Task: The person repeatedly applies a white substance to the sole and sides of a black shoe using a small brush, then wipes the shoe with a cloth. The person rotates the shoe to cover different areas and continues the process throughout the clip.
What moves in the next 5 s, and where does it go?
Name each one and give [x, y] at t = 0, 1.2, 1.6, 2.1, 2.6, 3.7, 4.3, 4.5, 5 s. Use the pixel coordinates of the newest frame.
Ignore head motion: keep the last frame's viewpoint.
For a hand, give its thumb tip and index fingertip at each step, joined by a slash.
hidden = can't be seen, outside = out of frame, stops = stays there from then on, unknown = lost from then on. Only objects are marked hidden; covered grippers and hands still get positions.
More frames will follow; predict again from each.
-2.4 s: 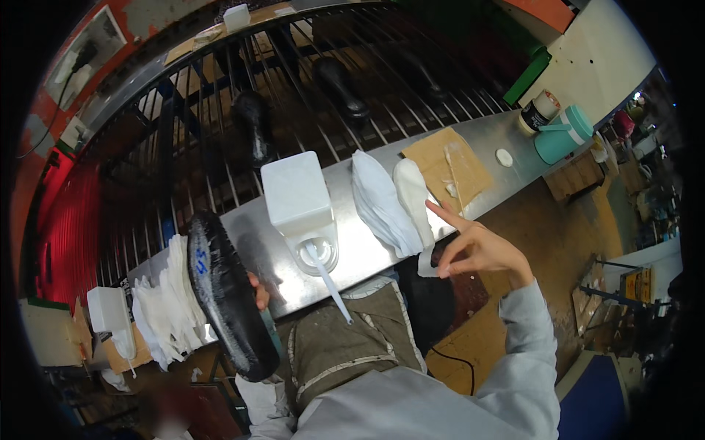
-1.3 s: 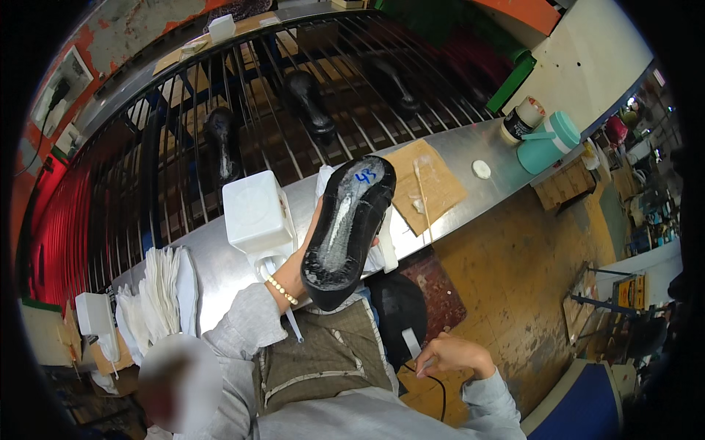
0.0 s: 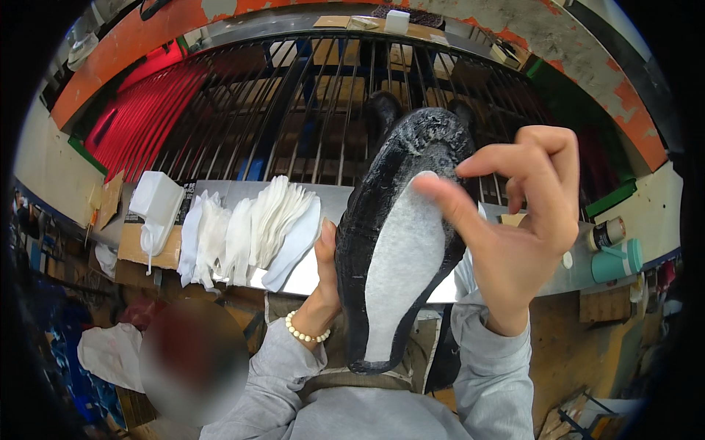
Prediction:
black leather shoe on a last: [402, 240] [272, 267] [304, 267] [344, 280] [351, 278] [231, 181] [272, 124] [279, 107] [268, 119]
black leather shoe on a last: [382, 112] [382, 112] [382, 112] [382, 112] [382, 112] [382, 112] [382, 112] [382, 112] [352, 134]
small pale blue glue brush: hidden [433, 274] [448, 258] [383, 258] [362, 266] [447, 240] [468, 243] [462, 242] [481, 261]
white sole filler pad: [401, 262] [255, 248] [299, 257] [346, 284] [356, 287] [218, 153] [273, 108] [275, 98] [265, 113]
left hand: [311, 220]/[380, 196] [244, 227]/[313, 216] [240, 241]/[307, 219] [251, 270]/[323, 245] [263, 264]/[334, 244] [232, 191]/[252, 186] [244, 133]/[259, 143] [278, 102]/[266, 104] [352, 123]/[354, 124]
right hand: [427, 183]/[475, 171] [458, 288]/[453, 276] [460, 274]/[456, 270] [423, 258]/[428, 227] [411, 271]/[404, 246] [452, 258]/[447, 258] [470, 263]/[467, 262] [465, 263]/[463, 261] [483, 276]/[483, 271]

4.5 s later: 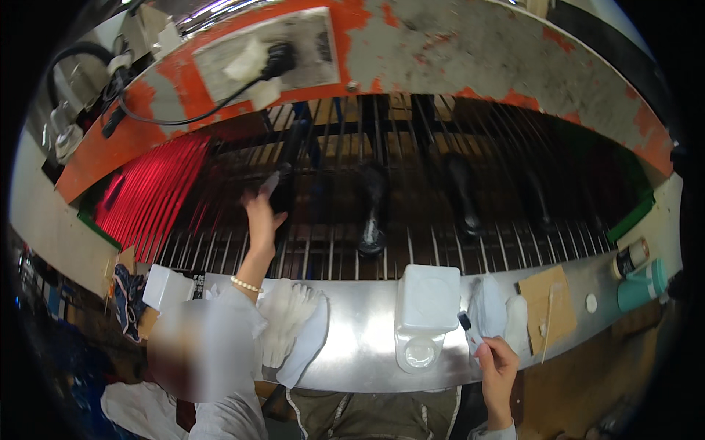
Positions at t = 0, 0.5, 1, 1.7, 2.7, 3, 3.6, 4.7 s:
black leather shoe on a last: [275, 192] [262, 205] stops
black leather shoe on a last: [372, 207] [354, 222] [271, 376] [218, 433] [341, 409] [315, 394] [239, 422] [317, 400]
small pale blue glue brush: [473, 333] [490, 352] [444, 361] [443, 357] [412, 364] outside [444, 351] [398, 410]
white sole filler pad: [270, 184] [258, 198] stops
left hand: [272, 190]/[263, 188] [350, 211]/[354, 207] [242, 363]/[284, 339] [175, 437]/[208, 347] [285, 431]/[344, 372] [259, 383]/[310, 346] [181, 421]/[238, 352] outside/[335, 381]
right hand: [478, 348]/[476, 345] [496, 361]/[496, 354] [456, 367]/[456, 358] [459, 362]/[463, 355] [429, 377]/[435, 363] [410, 436]/[406, 427] [454, 359]/[459, 350] [391, 416]/[412, 389]

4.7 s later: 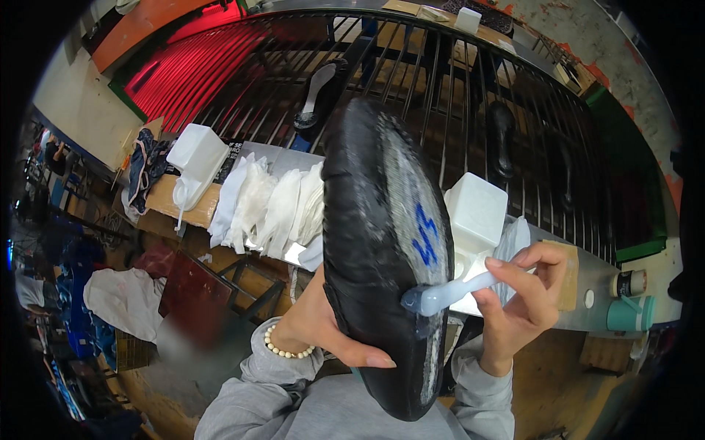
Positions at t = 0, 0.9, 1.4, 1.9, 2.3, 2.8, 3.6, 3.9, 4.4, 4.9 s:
black leather shoe on a last: [388, 255] [426, 291] [421, 284] [416, 286] [395, 267] [350, 253] [337, 250] [341, 260] [359, 278] [368, 312]
small pale blue glue brush: [463, 288] [525, 200] [505, 310] [491, 339] [480, 350] [467, 376] [461, 309] [473, 345] [469, 343] [442, 335]
left hand: [385, 364]/[399, 247] [401, 398]/[430, 292] [391, 400]/[429, 286] [371, 413]/[427, 281] [369, 399]/[405, 278] [353, 388]/[369, 272] [339, 327]/[310, 212] [313, 315]/[326, 200] [296, 271]/[363, 206] [322, 246]/[387, 245]
right hand: [450, 298]/[487, 263] [517, 238]/[553, 212] [489, 305]/[532, 259] [485, 322]/[521, 288] [480, 337]/[508, 302] [458, 368]/[481, 333] [459, 316]/[486, 277] [459, 342]/[485, 303] [458, 334]/[482, 294] [433, 335]/[446, 295]

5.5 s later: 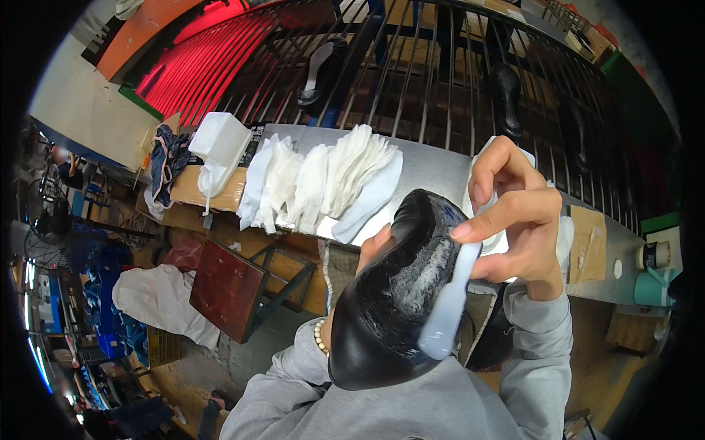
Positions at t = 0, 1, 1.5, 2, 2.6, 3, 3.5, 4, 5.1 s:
black leather shoe on a last: [397, 295] [255, 144] [369, 185] [410, 178] [444, 209] [459, 218] [454, 205] [424, 205] [408, 201]
small pale blue glue brush: [456, 288] [499, 236] [522, 232] [503, 231] [558, 143] [562, 234] [538, 285] [521, 291] [518, 292]
left hand: [377, 224]/[453, 227] [182, 312]/[196, 147] [392, 171]/[282, 142] [431, 207]/[394, 219] [459, 264]/[459, 342] [459, 267]/[463, 358] [465, 253]/[468, 333] [447, 233]/[427, 232] [443, 206]/[413, 173]
right hand: [454, 283]/[455, 235] [511, 245]/[522, 239] [526, 244]/[530, 238] [496, 246]/[533, 206] [544, 176]/[584, 145] [545, 229]/[584, 181] [521, 281]/[558, 233] [505, 276]/[533, 231] [499, 288]/[528, 244]

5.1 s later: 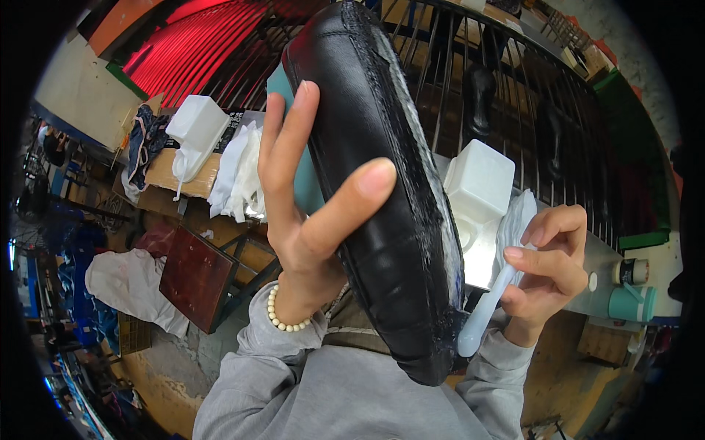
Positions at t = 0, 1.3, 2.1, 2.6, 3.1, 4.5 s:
black leather shoe on a last: [377, 198] [413, 260] [416, 274] [402, 297] [373, 292] [281, 193]
small pale blue glue brush: [489, 301] [500, 342] [486, 316] [452, 308] [396, 246] [557, 227]
left hand: [414, 206]/[383, 168] [413, 228]/[386, 137] [426, 273]/[414, 174] [399, 313]/[449, 266] [354, 233]/[392, 203] [259, 191]/[317, 177]
right hand: [469, 296]/[503, 252] [482, 339]/[511, 293] [473, 318]/[504, 261] [454, 295]/[467, 243] [435, 252]/[437, 222] [542, 230]/[545, 233]

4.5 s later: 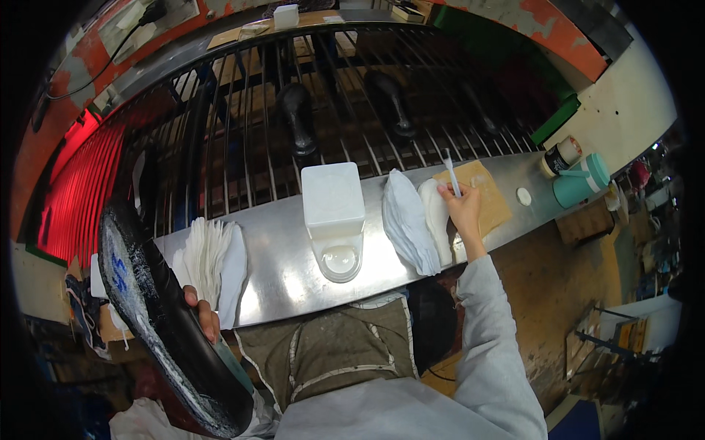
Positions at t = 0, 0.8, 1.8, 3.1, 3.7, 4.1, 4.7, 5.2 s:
black leather shoe on a last: [171, 319] [170, 310] [441, 251] [279, 250] [245, 287] [210, 306] [264, 289] [284, 299]
small pale blue glue brush: [453, 177] [523, 313] [516, 340] [401, 63] [373, 227] [365, 255] [324, 268] [296, 184]
white sole filler pad: [435, 211] [470, 293] [493, 373] [261, 290] [238, 268] [187, 286] [270, 284] [301, 305]
left hand: [158, 324]/[185, 293] [145, 309]/[176, 259] [408, 203]/[452, 217] [193, 283]/[259, 221] [182, 274]/[231, 241] [163, 286]/[224, 255] [192, 305]/[243, 262] [207, 334]/[251, 279]
right hand: [439, 190]/[445, 190] [490, 324]/[494, 316] [497, 372]/[508, 367] [233, 204]/[268, 75] [349, 312]/[360, 238] [381, 257]/[376, 243] [358, 253]/[348, 229] [325, 221]/[314, 181]

